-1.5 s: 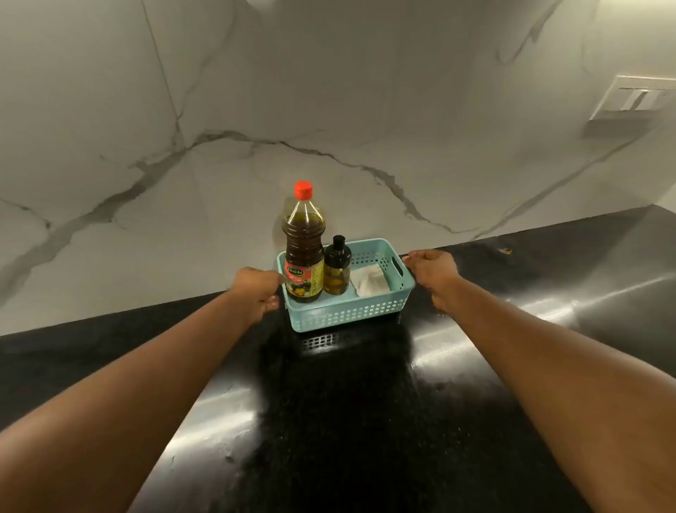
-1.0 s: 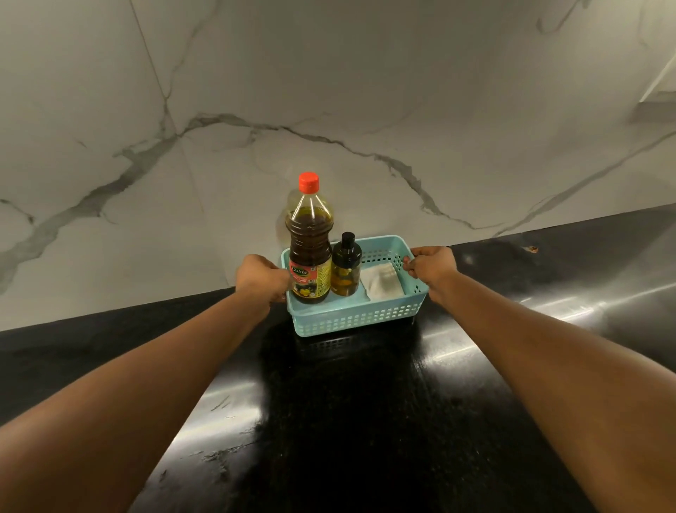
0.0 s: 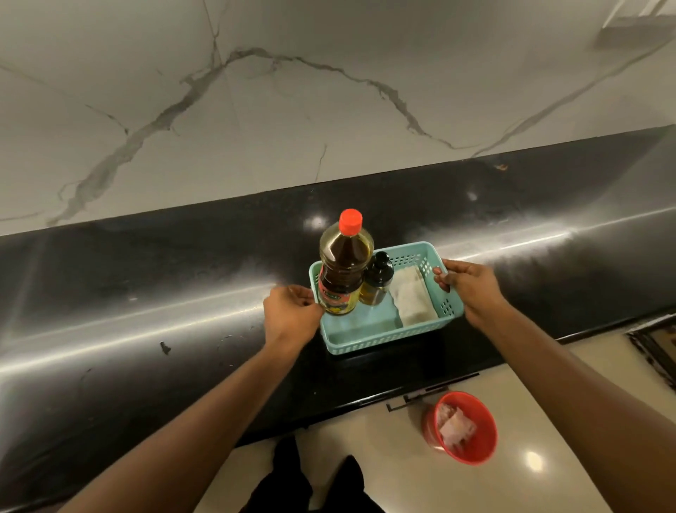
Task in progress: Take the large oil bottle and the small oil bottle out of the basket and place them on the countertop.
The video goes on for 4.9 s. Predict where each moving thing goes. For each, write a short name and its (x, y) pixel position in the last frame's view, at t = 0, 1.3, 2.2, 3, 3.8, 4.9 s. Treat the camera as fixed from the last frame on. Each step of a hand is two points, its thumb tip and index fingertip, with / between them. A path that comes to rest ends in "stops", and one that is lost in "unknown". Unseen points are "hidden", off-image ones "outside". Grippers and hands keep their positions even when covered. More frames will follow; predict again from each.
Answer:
teal plastic basket: (387, 299) (342, 312) stops
large oil bottle with yellow label: (343, 270) (332, 266) outside (28, 365) (43, 359) (43, 359)
small glass oil bottle: (375, 287) (375, 293) (375, 293) (375, 293) (376, 297) (119, 111)
red bottle cap: (351, 221) (329, 211) outside outside hidden hidden
black dispenser cap: (380, 268) (374, 279) (374, 279) (374, 279) (376, 278) outside
white paper towel: (413, 295) (392, 311) stops
left hand: (319, 312)/(320, 308) (324, 273)/(321, 228) outside outside (354, 302)/(358, 286) (46, 131)/(56, 69)
right hand: (437, 275)/(435, 267) (342, 277)/(337, 233) outside (28, 375)/(14, 311) (375, 319)/(388, 283) (42, 119)/(46, 67)

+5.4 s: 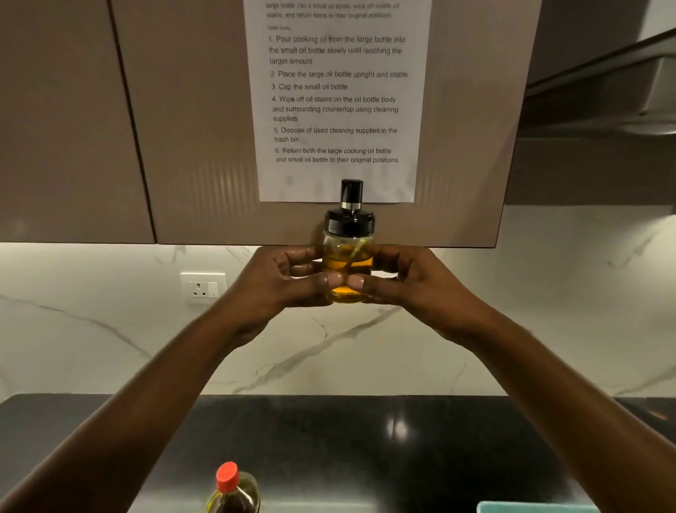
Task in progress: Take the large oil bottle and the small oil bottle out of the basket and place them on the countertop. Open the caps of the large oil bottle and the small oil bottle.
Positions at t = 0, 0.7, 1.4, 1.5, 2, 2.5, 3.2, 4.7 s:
large oil bottle with yellow label: (235, 499) (235, 499) (235, 499) (235, 499) (235, 499) (235, 499) (235, 499) outside
small glass oil bottle: (348, 267) (358, 467) outside outside outside outside outside outside
black dispenser cap: (350, 214) (359, 416) outside outside outside outside outside outside
left hand: (333, 280)/(339, 253) (345, 480)/(348, 436) outside outside outside outside outside (251, 497)/(221, 465)
right hand: (360, 279)/(348, 256) (367, 486)/(359, 442) outside outside outside outside outside (250, 465)/(261, 461)

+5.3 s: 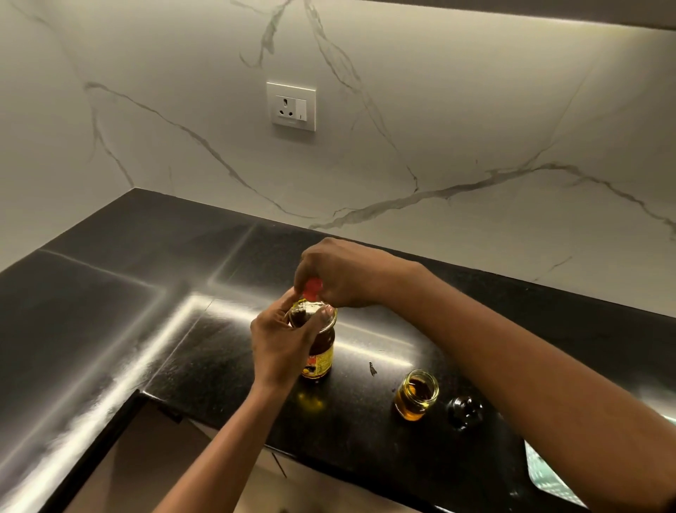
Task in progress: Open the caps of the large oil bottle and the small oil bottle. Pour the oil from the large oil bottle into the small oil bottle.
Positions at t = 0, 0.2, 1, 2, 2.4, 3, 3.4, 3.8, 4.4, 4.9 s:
large oil bottle with yellow label: (315, 341) (314, 340) (314, 337) (310, 334) (329, 313) (328, 187) (330, 148) (336, 133) (334, 128) (333, 124)
small glass oil bottle: (416, 396) (416, 396) (416, 396) (419, 395) (429, 353) (469, 261) (477, 243) (480, 240) stops
red bottle cap: (313, 286) (309, 283) (346, 410) (359, 417) stops
left hand: (329, 312)/(321, 291) (331, 311)/(324, 288) (329, 311)/(314, 285) (338, 335)/(310, 300) (360, 326)/(345, 276) (380, 213)/(411, 134) (389, 172)/(427, 105) (394, 160)/(435, 88) (386, 156)/(436, 82) (385, 148)/(438, 72)
right hand: (308, 294)/(294, 283) (302, 291)/(311, 284) (342, 417)/(349, 403) (394, 406)/(426, 380) (404, 366)/(432, 342) (445, 271)/(474, 237) (452, 252)/(485, 211) (455, 248)/(490, 204) stops

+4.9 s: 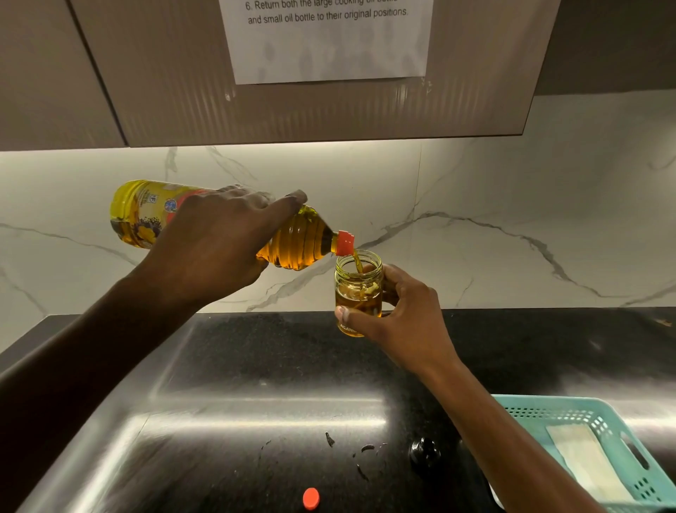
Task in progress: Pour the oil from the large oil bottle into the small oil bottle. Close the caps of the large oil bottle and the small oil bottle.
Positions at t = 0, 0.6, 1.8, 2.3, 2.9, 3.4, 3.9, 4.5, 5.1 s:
large oil bottle with yellow label: (226, 227) (224, 224) (219, 219) (217, 216) (218, 216) (218, 219) (223, 225) (236, 252) (257, 324)
small glass oil bottle: (359, 295) (357, 294) (353, 294) (355, 292) (355, 293) (354, 294) (354, 294) (353, 295) (350, 327)
left hand: (267, 241)/(287, 184) (261, 240)/(285, 182) (253, 239)/(283, 180) (251, 238)/(280, 175) (254, 235)/(280, 173) (254, 235)/(281, 175) (259, 240)/(283, 178) (294, 261)/(292, 203) (285, 325)/(265, 273)
right hand: (340, 305)/(360, 262) (338, 305)/(359, 263) (335, 307)/(354, 265) (336, 308)/(355, 262) (335, 309)/(355, 263) (336, 309)/(354, 264) (336, 307)/(354, 265) (335, 311)/(352, 267) (337, 345)/(353, 302)

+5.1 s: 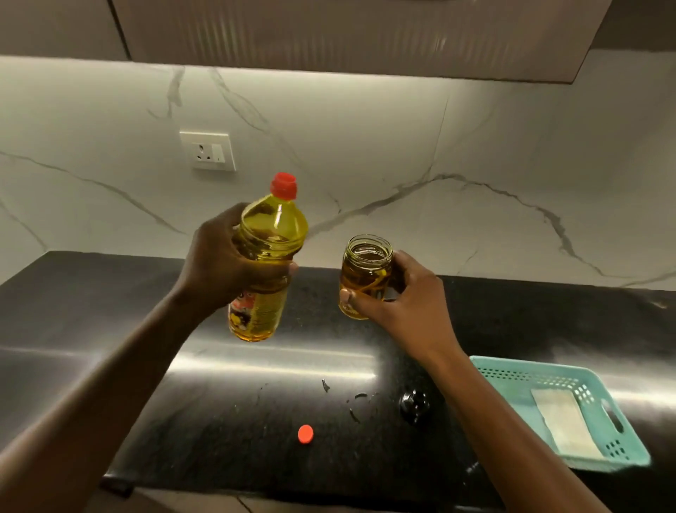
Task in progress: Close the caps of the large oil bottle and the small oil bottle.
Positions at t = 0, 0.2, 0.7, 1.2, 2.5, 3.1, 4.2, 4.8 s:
large oil bottle with yellow label: (266, 270) (264, 305) (280, 362) (279, 369) (287, 368) (287, 370) (277, 367) (277, 367)
small glass oil bottle: (365, 277) (367, 311) (373, 369) (371, 389) (365, 396) (365, 396) (365, 396) (369, 389)
red bottle cap: (305, 434) (305, 434) (305, 434) (305, 434) (302, 347) (262, 322) (271, 322) (271, 322)
black dispenser cap: (414, 404) (414, 404) (414, 404) (414, 404) (414, 404) (414, 404) (414, 404) (401, 368)
left hand: (295, 273)/(276, 219) (284, 307)/(263, 265) (298, 369)/(276, 327) (296, 374)/(274, 331) (290, 349)/(278, 319) (289, 347)/(275, 319) (337, 419)/(323, 382) (388, 413)/(371, 380)
right hand: (346, 296)/(365, 256) (349, 333)/(367, 292) (353, 392)/(373, 359) (354, 411)/(373, 381) (302, 348)/(306, 335) (262, 321)/(260, 313) (416, 405)/(411, 369) (402, 390)/(390, 357)

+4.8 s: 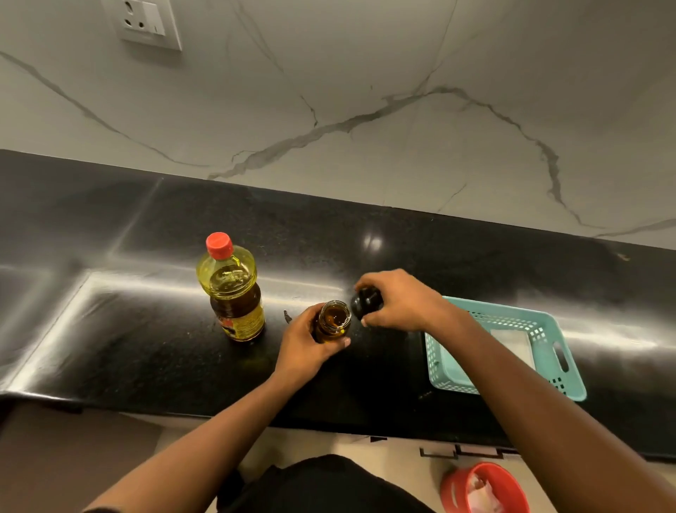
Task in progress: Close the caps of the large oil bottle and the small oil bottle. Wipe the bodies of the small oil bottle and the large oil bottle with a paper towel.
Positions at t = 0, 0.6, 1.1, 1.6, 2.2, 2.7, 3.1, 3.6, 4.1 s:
black dispenser cap: (367, 303) (329, 311) (328, 312) (329, 313) (327, 313) (333, 315) stops
white paper towel: (514, 346) (514, 346) (514, 346) (514, 346) (514, 346) (514, 346) (506, 350) (530, 353) (384, 307)
left hand: (348, 346)/(335, 312) (346, 341)/(339, 317) (346, 341)/(339, 318) (346, 341)/(339, 317) (345, 343)/(339, 315) (326, 363)/(308, 316) (335, 357)/(325, 318) (338, 354)/(323, 307) (348, 335)/(337, 294)
right hand: (365, 325)/(357, 292) (330, 325)/(345, 312) (331, 323)/(341, 310) (338, 327)/(339, 312) (327, 335)/(333, 304) (515, 338)/(510, 343) (507, 365)/(515, 362) (537, 337)/(541, 343) (380, 318)/(385, 319)

